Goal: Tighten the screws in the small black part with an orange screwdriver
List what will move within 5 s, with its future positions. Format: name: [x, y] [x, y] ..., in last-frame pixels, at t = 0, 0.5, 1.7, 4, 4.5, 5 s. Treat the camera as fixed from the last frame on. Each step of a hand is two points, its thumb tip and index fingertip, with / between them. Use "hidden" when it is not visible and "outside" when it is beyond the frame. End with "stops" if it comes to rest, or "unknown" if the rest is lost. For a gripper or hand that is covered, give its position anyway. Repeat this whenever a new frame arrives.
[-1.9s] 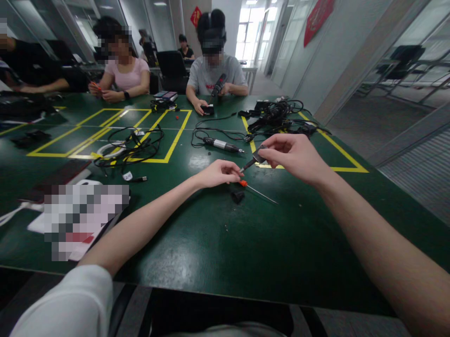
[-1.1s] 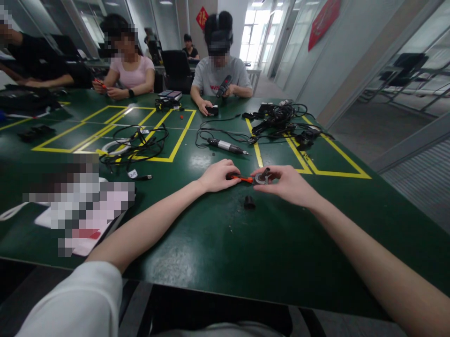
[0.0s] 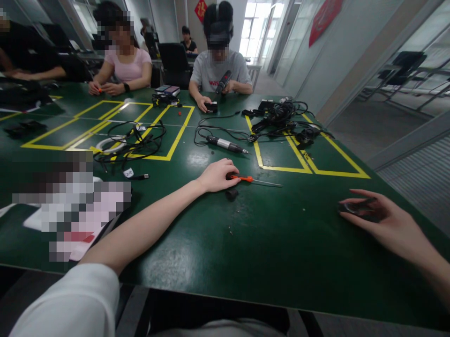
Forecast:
black cylindrical part with round metal base: [323, 200] [425, 218] [416, 220] [416, 220] [414, 219] [413, 218]

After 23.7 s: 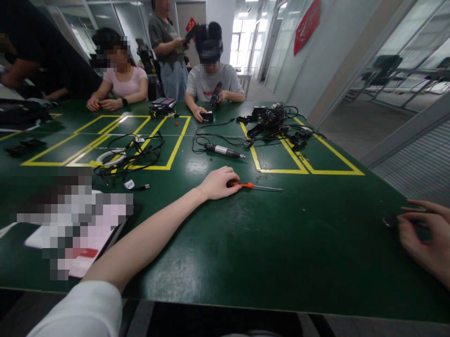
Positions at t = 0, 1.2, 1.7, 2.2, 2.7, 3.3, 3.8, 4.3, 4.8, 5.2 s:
orange screwdriver: [252, 186] [251, 186] [252, 186] [251, 185] [251, 185] [248, 176] [257, 166] [283, 164] [265, 166] [260, 173]
black cylindrical part with round metal base: [397, 221] [405, 219] [406, 220] [407, 220] [336, 233] [242, 215] [242, 216] [238, 212] [241, 201] [242, 203]
left hand: [240, 187]/[238, 184] [240, 187]/[238, 184] [240, 187]/[238, 184] [239, 187]/[238, 183] [239, 186]/[237, 183] [239, 178]/[236, 179] [256, 165]/[253, 165] [236, 232]/[251, 225] [243, 216]/[249, 206] [243, 216]/[249, 206]
right hand: [394, 220]/[400, 221] [382, 217]/[427, 219] [382, 211]/[423, 217] [393, 221]/[424, 217] [329, 237]/[338, 225] [243, 226]/[239, 200] [253, 166]/[244, 158] [287, 159]/[267, 157] [263, 159]/[256, 158] [257, 163]/[255, 164]

